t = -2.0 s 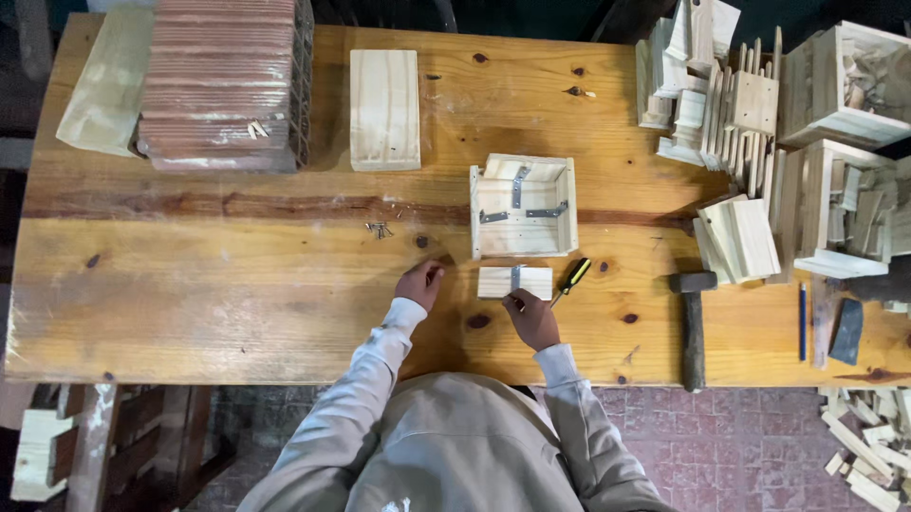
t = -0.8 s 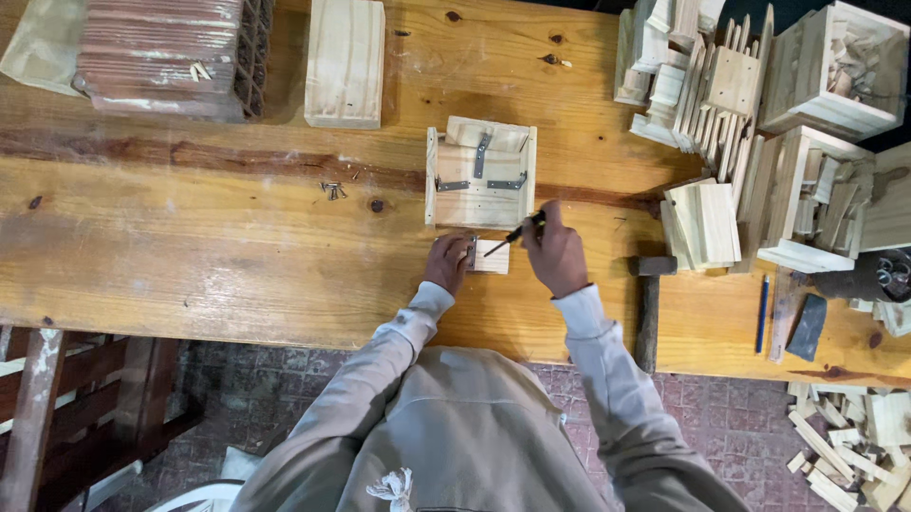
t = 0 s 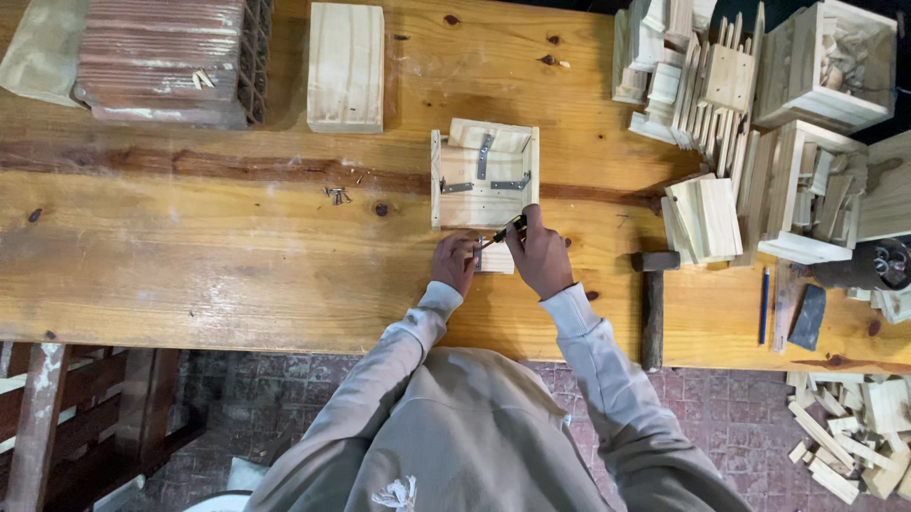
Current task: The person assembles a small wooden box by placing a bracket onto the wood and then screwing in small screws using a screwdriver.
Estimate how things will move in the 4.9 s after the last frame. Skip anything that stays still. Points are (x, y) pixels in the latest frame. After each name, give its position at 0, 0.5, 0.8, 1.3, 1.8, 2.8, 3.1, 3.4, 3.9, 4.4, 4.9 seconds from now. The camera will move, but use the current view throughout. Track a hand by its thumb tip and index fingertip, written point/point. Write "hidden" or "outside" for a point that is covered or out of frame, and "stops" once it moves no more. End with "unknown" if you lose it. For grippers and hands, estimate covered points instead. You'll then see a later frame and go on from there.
black and yellow screwdriver: (503, 233) (502, 234) (503, 237) (496, 243) (483, 245) hidden hidden hidden hidden hidden hidden
left hand: (478, 258)/(477, 247) (477, 258)/(476, 248) (477, 258)/(476, 247) (479, 258)/(478, 248) (480, 258)/(477, 248) (489, 240)/(487, 243) (494, 244)/(491, 236) (492, 249)/(493, 244) (492, 246)/(488, 243) (485, 248)/(486, 240) (493, 244)/(487, 237)
right hand: (511, 232)/(524, 222) (512, 233)/(524, 224) (513, 236)/(524, 227) (499, 248)/(509, 237) (494, 252)/(486, 245) (484, 237)/(511, 229) (494, 243)/(503, 237) (492, 244)/(489, 235) (486, 240)/(506, 231) (494, 247)/(486, 235) (485, 224)/(510, 228)

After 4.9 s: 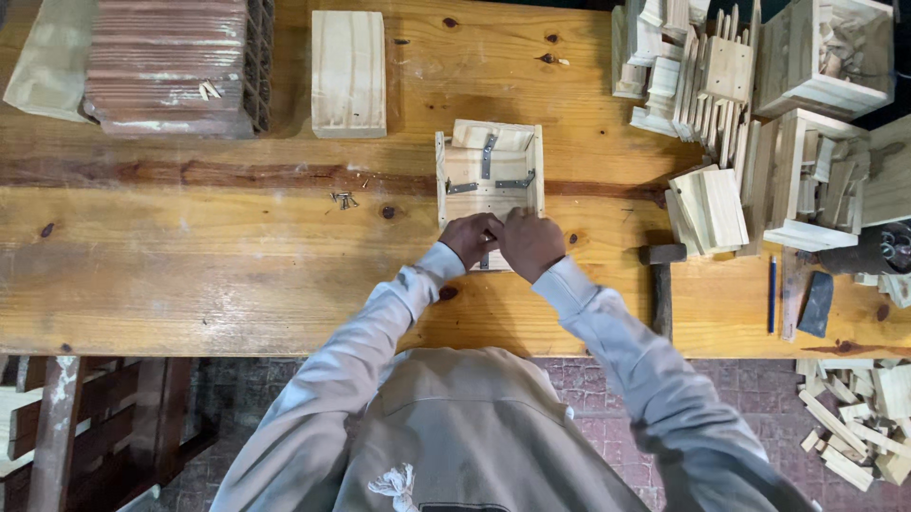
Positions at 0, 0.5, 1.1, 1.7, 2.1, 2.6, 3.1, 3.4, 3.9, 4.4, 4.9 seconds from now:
right hand: (492, 222)/(517, 225) (507, 244)/(485, 231) (503, 237)/(508, 228) (497, 241)/(504, 220) (504, 234)/(503, 221) (503, 227)/(523, 220) (506, 235)/(498, 228) (497, 232)/(516, 224) (515, 237)/(497, 223) (500, 231)/(517, 227) (497, 237)/(510, 233)

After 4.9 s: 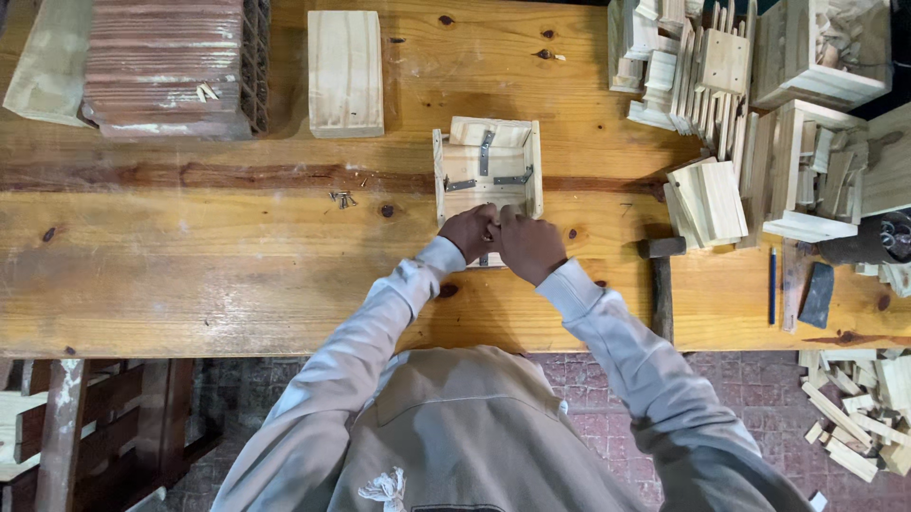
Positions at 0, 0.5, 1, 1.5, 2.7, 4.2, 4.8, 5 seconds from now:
black and yellow screwdriver: (495, 229) (492, 231) (492, 242) (492, 242) (488, 252) (482, 250) (490, 249) (493, 252)
small wooden panel with metal bracket: (485, 259) (485, 259) hidden hidden (499, 247) (482, 260) (481, 252) (494, 249)
left hand: (501, 242)/(493, 229) (503, 244)/(491, 230) (511, 249)/(500, 242) (507, 249)/(501, 238) (499, 272)/(498, 264) (492, 259)/(498, 242) (505, 263)/(499, 254) (502, 269)/(505, 266)
right hand: (497, 235)/(510, 230) (492, 228)/(513, 226) (500, 241)/(511, 242) (505, 243)/(512, 241) (493, 263)/(499, 252) (493, 263)/(485, 246) (507, 257)/(502, 243) (509, 262)/(492, 244)

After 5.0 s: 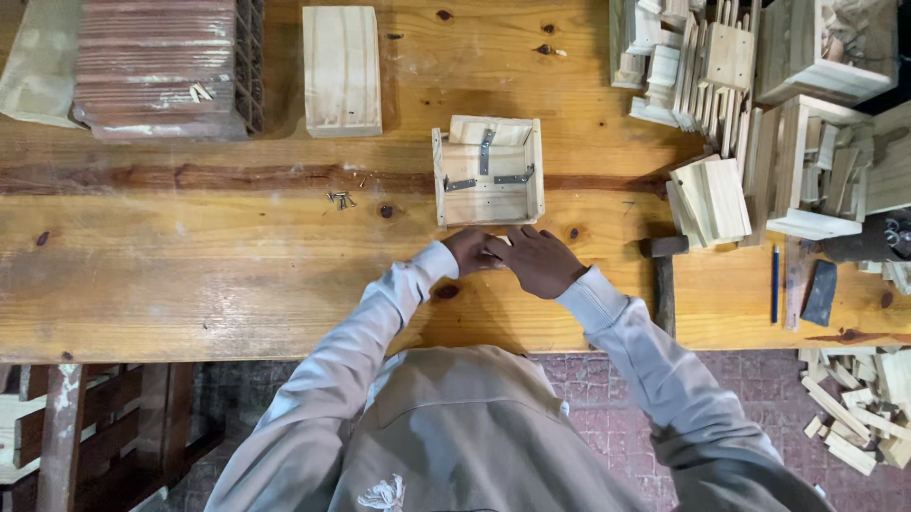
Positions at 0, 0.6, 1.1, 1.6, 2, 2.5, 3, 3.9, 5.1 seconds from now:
black and yellow screwdriver: (495, 252) (493, 247) (498, 251) (491, 247) (488, 247) (495, 241) (500, 243) (491, 248) (475, 261)
small wooden panel with metal bracket: (497, 247) (497, 254) (498, 259) (487, 252) (484, 259) (487, 258) (491, 254) (478, 252) (488, 249)
left hand: (505, 268)/(508, 264) (500, 259)/(501, 239) (510, 266)/(499, 255) (512, 265)/(507, 247) (504, 260)/(502, 241) (500, 252)/(505, 239) (500, 255)/(490, 246) (484, 266)/(481, 258) (468, 264)/(465, 250)
right hand: (512, 262)/(495, 243) (504, 255)/(510, 247) (517, 259)/(500, 246) (508, 258)/(495, 234) (492, 258)/(490, 241) (497, 249)/(501, 233) (491, 253)/(489, 235) (490, 253)/(502, 248) (463, 261)/(463, 261)

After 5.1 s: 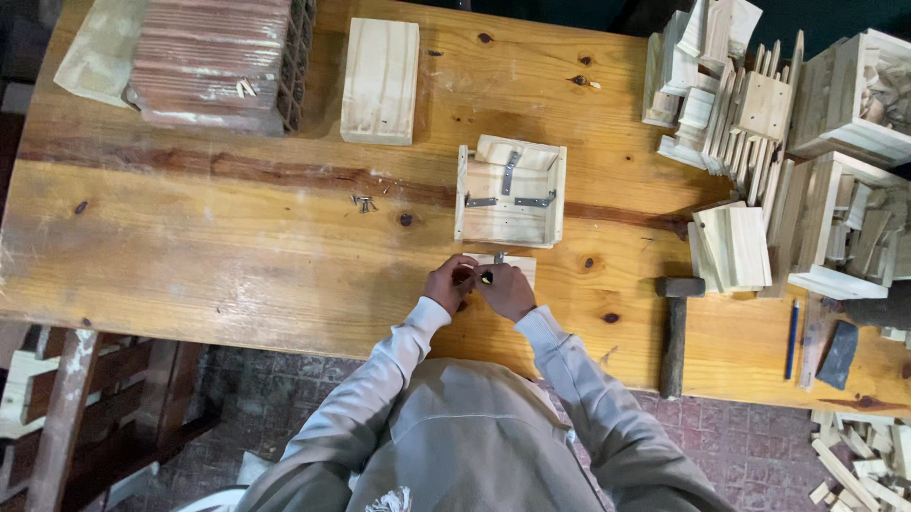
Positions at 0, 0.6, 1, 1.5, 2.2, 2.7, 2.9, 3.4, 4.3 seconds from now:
black and yellow screwdriver: (485, 277) (438, 286) (437, 276) (492, 257) (549, 225) (485, 235) (463, 238) (431, 242) (427, 238)
wooden side panel with metal bracket: (463, 193) (463, 193) (463, 193) (459, 190) (436, 201) (422, 254) (419, 257) (414, 255) (403, 253)
left hand: (478, 279)/(477, 265) (404, 229)/(403, 223) (388, 193)/(389, 187) (476, 204)/(450, 193) (440, 199)/(424, 203) (419, 248)/(410, 241) (416, 259)/(404, 246) (410, 257)/(403, 239) (432, 255)/(430, 244)
right hand: (473, 276)/(473, 276) (415, 258)/(418, 253) (431, 242)/(428, 245) (508, 207)/(496, 219) (580, 193)/(564, 212) (515, 209)/(504, 220) (491, 217)/(485, 223) (435, 226)/(442, 232) (415, 236)/(433, 236)

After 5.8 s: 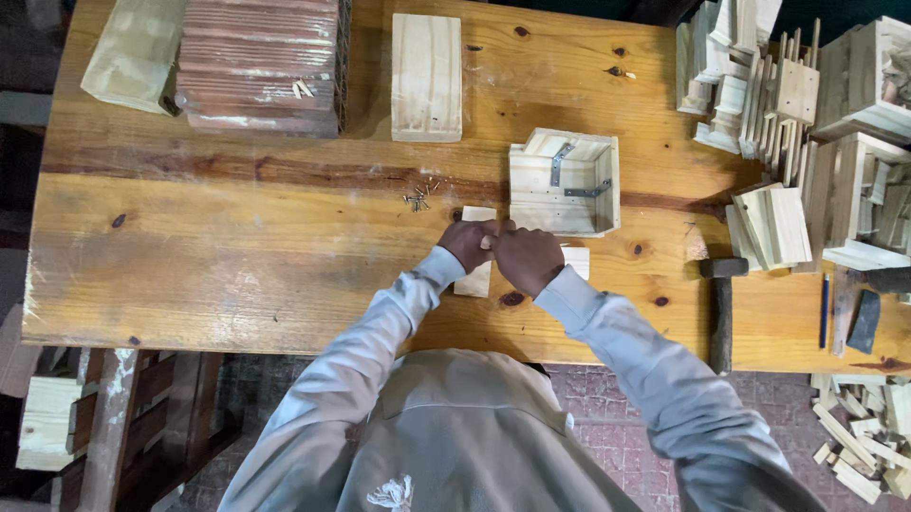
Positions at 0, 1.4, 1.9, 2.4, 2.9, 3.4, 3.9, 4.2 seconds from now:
left hand: (501, 254)/(496, 243) (498, 255)/(503, 249) (503, 253)/(503, 247) (516, 258)/(512, 246) (496, 252)/(486, 247) (494, 248)/(510, 233) (513, 248)/(516, 242) (512, 249)/(512, 243)
right hand: (493, 241)/(508, 248) (518, 257)/(494, 240) (503, 242)/(517, 234) (522, 251)/(518, 239) (503, 256)/(493, 235) (499, 245)/(513, 237) (511, 237)/(522, 237) (510, 253)/(515, 231)

